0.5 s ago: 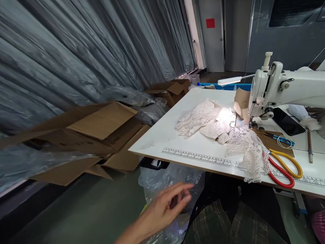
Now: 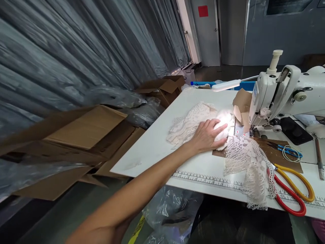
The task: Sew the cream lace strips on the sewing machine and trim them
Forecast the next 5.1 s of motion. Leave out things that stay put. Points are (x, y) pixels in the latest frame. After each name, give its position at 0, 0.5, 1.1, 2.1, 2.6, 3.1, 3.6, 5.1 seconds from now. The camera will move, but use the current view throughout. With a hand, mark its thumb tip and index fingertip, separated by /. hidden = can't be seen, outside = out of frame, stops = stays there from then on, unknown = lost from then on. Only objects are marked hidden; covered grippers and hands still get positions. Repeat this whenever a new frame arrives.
scissors with red and yellow handles: (288, 187) (285, 186) (293, 170) hidden hidden (294, 158) stops
cream lace strip: (251, 165) (251, 165) (246, 164) (256, 166) (229, 168) (222, 167) (227, 166) (230, 171)
cream lace strip: hidden hidden hidden hidden hidden (186, 88) hidden (248, 144)
folded cream lace piece: (222, 125) (213, 116) (209, 121) stops
left hand: (225, 140)/(225, 126) (218, 130)/(219, 118) (231, 148)/(220, 153) (247, 171)/(245, 156) (192, 123)/(193, 121) (188, 90)/(187, 92) unknown

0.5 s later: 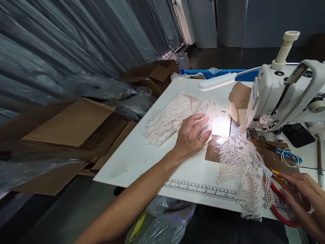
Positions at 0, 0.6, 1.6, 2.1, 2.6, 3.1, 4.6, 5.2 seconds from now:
scissors with red and yellow handles: (282, 193) (291, 175) hidden hidden (313, 177) stops
cream lace strip: (246, 169) (241, 170) (252, 174) (223, 174) (215, 173) (221, 172) (224, 180) (224, 180)
cream lace strip: hidden hidden hidden hidden (174, 77) hidden (245, 149) (236, 143)
folded cream lace piece: (206, 115) (201, 121) stops
left hand: (210, 133)/(212, 119) (225, 157)/(213, 160) (242, 181)/(241, 161) (178, 127)/(180, 124) (178, 79)/(176, 82) unknown
right hand: (281, 194)/(273, 174) (295, 189)/(295, 179) (258, 156)/(261, 166) (244, 163)/(245, 171) (232, 164)/(234, 174) (242, 162)/(245, 169) (244, 148)/(245, 143) (257, 145)/(256, 143)

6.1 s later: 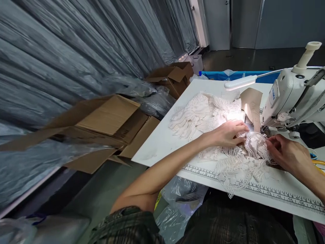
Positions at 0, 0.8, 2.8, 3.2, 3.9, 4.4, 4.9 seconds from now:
cream lace strip: (254, 144) (246, 142) (249, 131) (244, 128) (243, 128) (242, 125) (242, 121)
left hand: (247, 140)/(250, 137) (263, 131)/(254, 130) (263, 141)/(259, 130) (258, 135)/(259, 128) (257, 129)/(260, 121) (252, 135)/(254, 139) (250, 130)/(257, 132)
right hand: (265, 141)/(269, 144) (271, 158)/(269, 162) (273, 150)/(270, 143) (267, 144)/(259, 136) stops

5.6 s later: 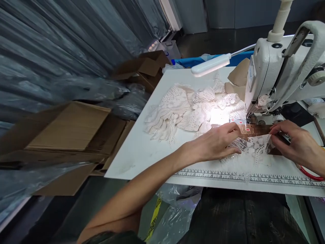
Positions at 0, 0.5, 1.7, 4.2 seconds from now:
cream lace strip: (249, 149) (248, 147) (251, 142) (247, 142)
left hand: (242, 154)/(243, 143) (257, 175)/(250, 173) (239, 157)/(245, 140) (229, 121)/(225, 135)
right hand: (271, 136)/(269, 137) (260, 147)/(271, 158) unknown

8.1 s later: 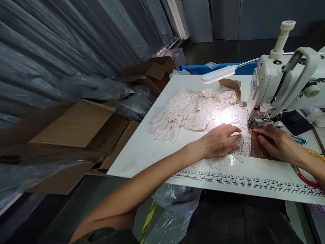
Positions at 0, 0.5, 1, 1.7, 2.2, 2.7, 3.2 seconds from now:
left hand: (240, 147)/(241, 137) (241, 157)/(239, 158) (239, 157)/(236, 157) (238, 154)/(238, 156) (237, 155)/(238, 157) (244, 143)/(244, 135) (237, 129)/(233, 127)
right hand: (258, 136)/(250, 130) (251, 139)/(243, 132) (254, 139)/(244, 136) (258, 139)/(244, 135) (253, 146)/(243, 146) stops

